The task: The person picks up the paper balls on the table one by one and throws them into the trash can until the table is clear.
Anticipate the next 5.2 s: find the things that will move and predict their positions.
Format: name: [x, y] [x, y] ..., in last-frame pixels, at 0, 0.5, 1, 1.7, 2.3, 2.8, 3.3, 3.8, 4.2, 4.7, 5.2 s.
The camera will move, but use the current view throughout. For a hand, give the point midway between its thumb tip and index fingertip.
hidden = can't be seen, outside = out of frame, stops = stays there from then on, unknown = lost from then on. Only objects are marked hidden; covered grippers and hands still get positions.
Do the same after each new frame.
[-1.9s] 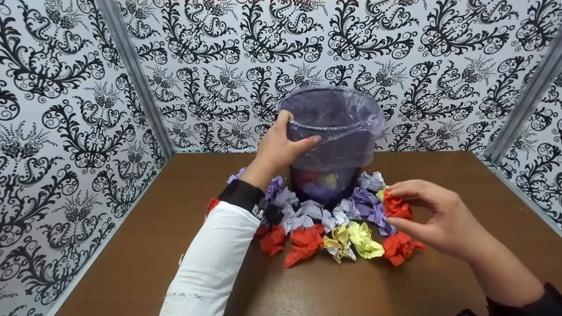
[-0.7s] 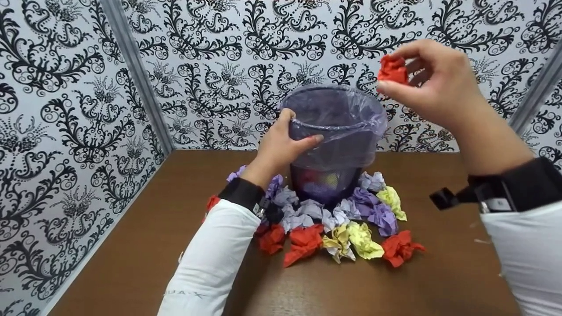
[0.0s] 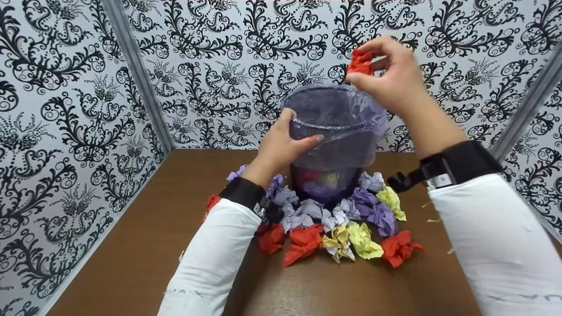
red crumpled paper ball: [360, 63] [335, 99] [332, 106] hidden hidden hidden hidden hidden hidden hidden hidden
right hand: [352, 68] [329, 103] [327, 112] [334, 101] [361, 170] [378, 223] [395, 251] [396, 254] [397, 255] [401, 253] [404, 249]

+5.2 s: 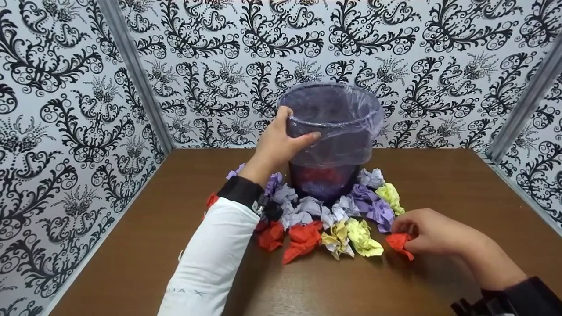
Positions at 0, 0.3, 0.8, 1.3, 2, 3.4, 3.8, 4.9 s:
red crumpled paper ball: [400, 244] [403, 234] [405, 216] [412, 205] [417, 200] [388, 109] [354, 89] [335, 112]
right hand: [403, 245] [401, 238] [405, 218] [412, 204] [417, 199] [386, 104] [354, 89] [344, 110]

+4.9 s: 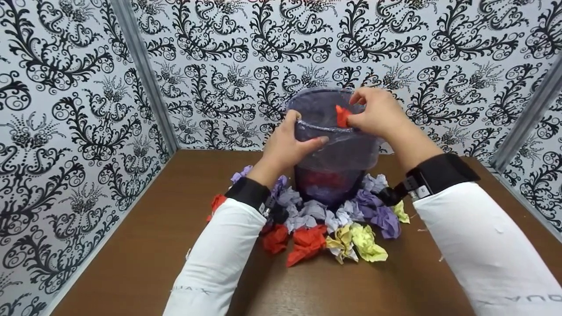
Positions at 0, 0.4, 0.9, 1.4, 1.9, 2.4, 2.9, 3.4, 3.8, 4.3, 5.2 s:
purple crumpled paper ball: [386, 222] [386, 222] [386, 222] [386, 222] [386, 222] [386, 221] [387, 224] [389, 224] [391, 219] [396, 207] [410, 181]
right hand: [352, 115] [357, 113] [388, 134] [394, 177] [381, 211] [383, 223] [387, 228] [389, 228] [390, 223] [394, 210] [407, 185]

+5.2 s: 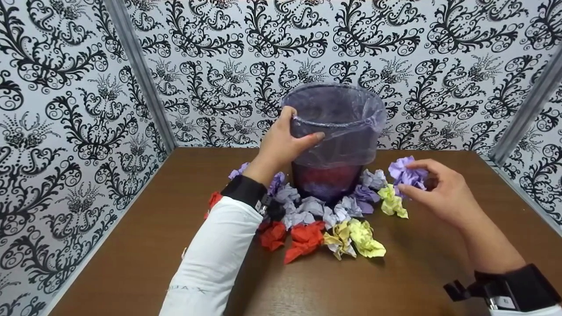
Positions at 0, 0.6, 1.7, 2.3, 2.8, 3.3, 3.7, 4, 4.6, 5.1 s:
purple crumpled paper ball: [407, 176] [415, 164] [391, 81] [367, 60] [353, 72] [342, 100] [331, 175] stops
right hand: [404, 180] [414, 170] [387, 87] [362, 59] [347, 70] [340, 97] [343, 98] [367, 94] [401, 140] [393, 187]

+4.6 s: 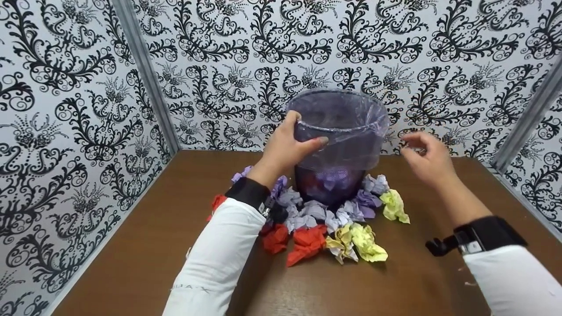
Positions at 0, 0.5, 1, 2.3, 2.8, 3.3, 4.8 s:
yellow crumpled paper ball: [394, 206] [394, 206] [394, 206] [396, 208] [400, 195] [403, 177] [406, 157]
right hand: [403, 146] [395, 192] [391, 202] [402, 208] [406, 197] [410, 178] [418, 160]

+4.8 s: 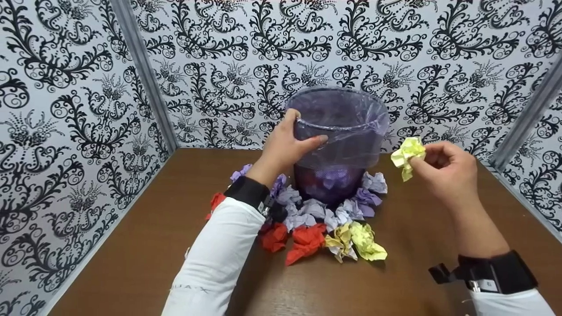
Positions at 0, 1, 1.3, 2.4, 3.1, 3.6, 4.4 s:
yellow crumpled paper ball: [407, 155] [391, 77] [361, 75] hidden hidden hidden hidden
right hand: [418, 159] [399, 74] [369, 74] [331, 103] [394, 115] [394, 154] [370, 180]

